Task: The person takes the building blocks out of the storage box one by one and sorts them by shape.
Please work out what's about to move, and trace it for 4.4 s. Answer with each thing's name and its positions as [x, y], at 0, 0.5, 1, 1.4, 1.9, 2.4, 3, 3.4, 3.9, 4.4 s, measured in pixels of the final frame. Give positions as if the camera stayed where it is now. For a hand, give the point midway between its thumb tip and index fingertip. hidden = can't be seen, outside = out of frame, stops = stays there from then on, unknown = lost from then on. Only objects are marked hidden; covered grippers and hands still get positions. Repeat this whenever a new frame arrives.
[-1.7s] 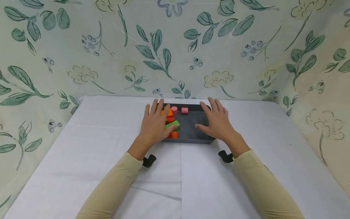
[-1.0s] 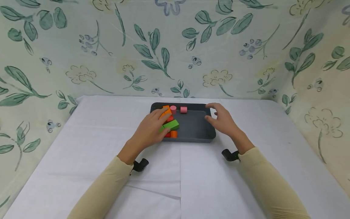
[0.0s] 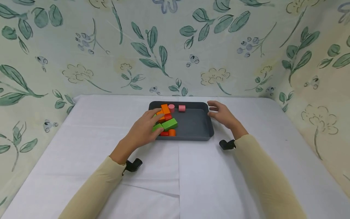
green rectangular block: hidden hidden [152, 119] [152, 119] [153, 120] [156, 120] [155, 116] [153, 114] [145, 109] [129, 112]
left hand: [166, 123] [165, 122] [159, 118] [153, 118] [155, 121] [160, 120] [160, 117] [157, 113] [148, 109] [132, 111]

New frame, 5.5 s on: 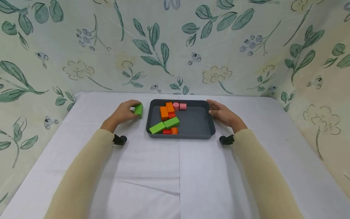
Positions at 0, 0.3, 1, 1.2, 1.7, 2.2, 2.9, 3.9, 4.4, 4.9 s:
orange rectangular block: [164, 113] [164, 113] [164, 113] [164, 113] [164, 113] [164, 113] [165, 113] [165, 112] [160, 108] [152, 106]
left hand: [141, 110] [143, 110] [144, 112] [144, 110] [152, 106] [165, 110] [168, 112] [168, 112] [163, 107] [155, 106]

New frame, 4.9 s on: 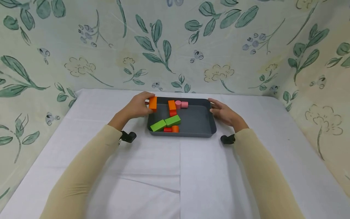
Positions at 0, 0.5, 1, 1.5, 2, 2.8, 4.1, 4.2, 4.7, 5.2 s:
orange rectangular block: [153, 103] [132, 103] [126, 104] [129, 107] [132, 107] stops
left hand: [156, 103] [136, 103] [129, 104] [132, 106] [135, 107] [138, 108] [139, 101] [142, 99] [160, 121] [163, 126]

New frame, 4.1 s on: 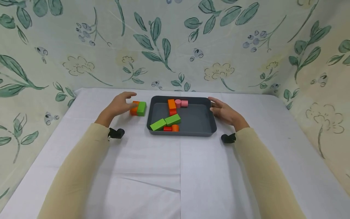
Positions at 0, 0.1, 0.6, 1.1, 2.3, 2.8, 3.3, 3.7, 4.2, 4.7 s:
green rectangular block: [158, 125] [158, 125] [158, 125] [159, 124] [162, 119] [162, 113] [159, 111] [154, 110] [138, 102] [120, 100]
left hand: [139, 100] [141, 98] [160, 120] [163, 125] [168, 120] [167, 113] [164, 110] [159, 108] [142, 102] [124, 99]

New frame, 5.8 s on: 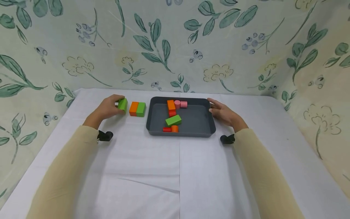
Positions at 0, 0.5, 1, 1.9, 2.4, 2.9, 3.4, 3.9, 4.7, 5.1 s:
left hand: [126, 105] [129, 106] [131, 107] [132, 107] [136, 97] [164, 105] [174, 121] [177, 122] stops

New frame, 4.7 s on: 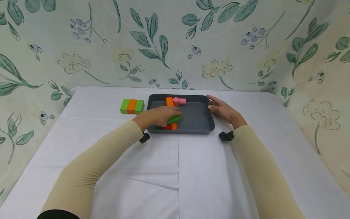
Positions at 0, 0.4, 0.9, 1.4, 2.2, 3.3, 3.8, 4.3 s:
green rectangular block: [174, 119] [174, 118] [173, 112] [172, 108] [140, 108] [114, 104] [117, 106] [117, 106]
left hand: [176, 120] [176, 118] [179, 112] [176, 108] [144, 107] [117, 102] [120, 105] [121, 105]

